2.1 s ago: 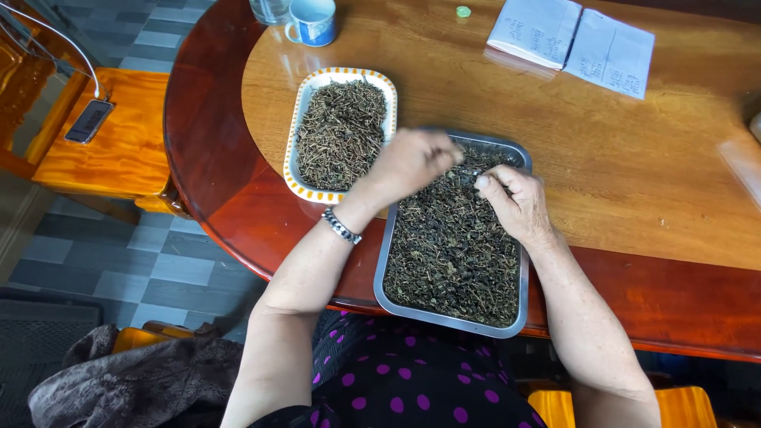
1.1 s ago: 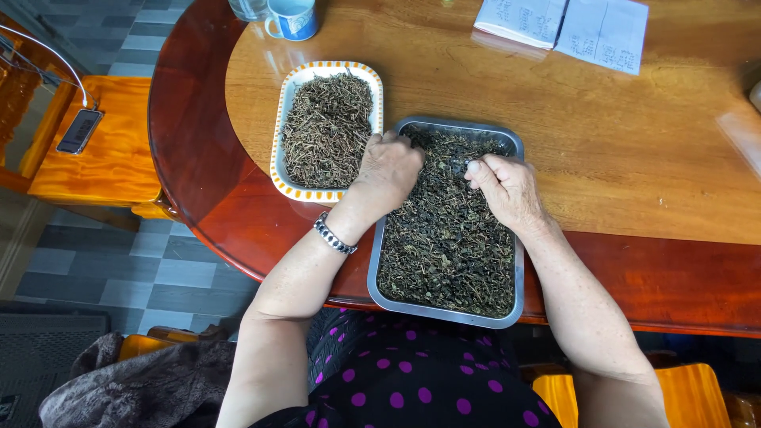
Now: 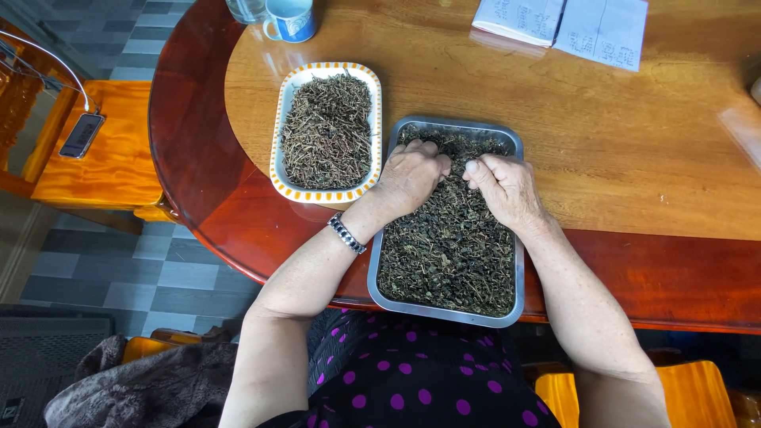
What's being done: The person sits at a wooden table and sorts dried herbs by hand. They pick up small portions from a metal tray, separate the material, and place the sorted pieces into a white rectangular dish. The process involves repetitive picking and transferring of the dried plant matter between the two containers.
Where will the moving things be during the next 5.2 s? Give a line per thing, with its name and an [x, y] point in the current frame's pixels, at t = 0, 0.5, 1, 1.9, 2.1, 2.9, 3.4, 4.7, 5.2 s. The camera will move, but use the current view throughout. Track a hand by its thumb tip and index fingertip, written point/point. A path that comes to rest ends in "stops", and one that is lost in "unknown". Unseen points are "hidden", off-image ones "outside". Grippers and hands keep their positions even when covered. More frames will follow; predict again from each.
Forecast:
left hand: [441, 176]/[443, 176] [456, 174]/[462, 171] [460, 177]/[465, 172] [434, 165]/[436, 164] [434, 184]/[426, 180] [411, 151]/[408, 158] [448, 178]/[454, 186] [440, 197]/[442, 193] [435, 206]/[433, 208]
right hand: [471, 161]/[470, 183] [452, 181]/[463, 153] [464, 168]/[463, 166] [472, 156]/[471, 157] [470, 157]/[470, 160] [468, 160]/[467, 163] [467, 158]/[467, 163] [461, 163]/[460, 168] [458, 171]/[459, 169]

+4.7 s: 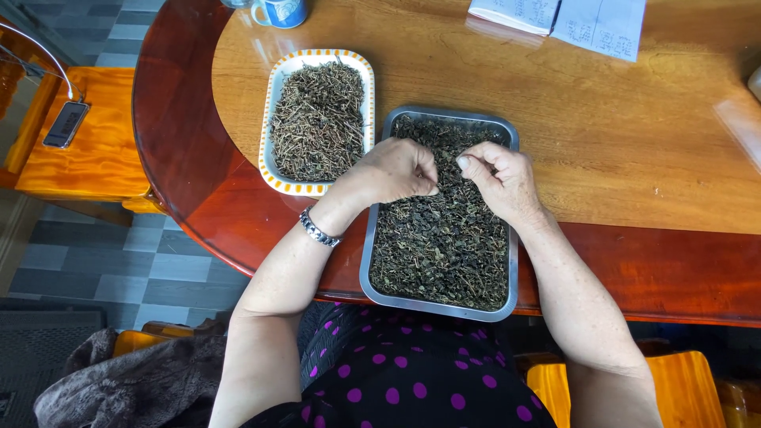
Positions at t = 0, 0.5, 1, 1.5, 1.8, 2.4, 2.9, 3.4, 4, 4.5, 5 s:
left hand: [437, 190]/[439, 186] [432, 199]/[430, 201] [434, 201]/[431, 203] [434, 198]/[436, 196] [369, 120]/[367, 115] [452, 177]/[457, 159] [458, 206]/[469, 190] [442, 192]/[452, 186] [448, 177]/[464, 149] [455, 176]/[474, 143] [464, 176]/[471, 161]
right hand: [458, 155]/[458, 160] [456, 163]/[457, 161] [455, 163]/[456, 161] [454, 164]/[456, 162] [465, 154]/[465, 154] [475, 149]/[474, 152] [474, 149]/[472, 154] [461, 149]/[462, 144] [459, 171]/[458, 158] [463, 163]/[462, 168] [470, 158]/[466, 163]

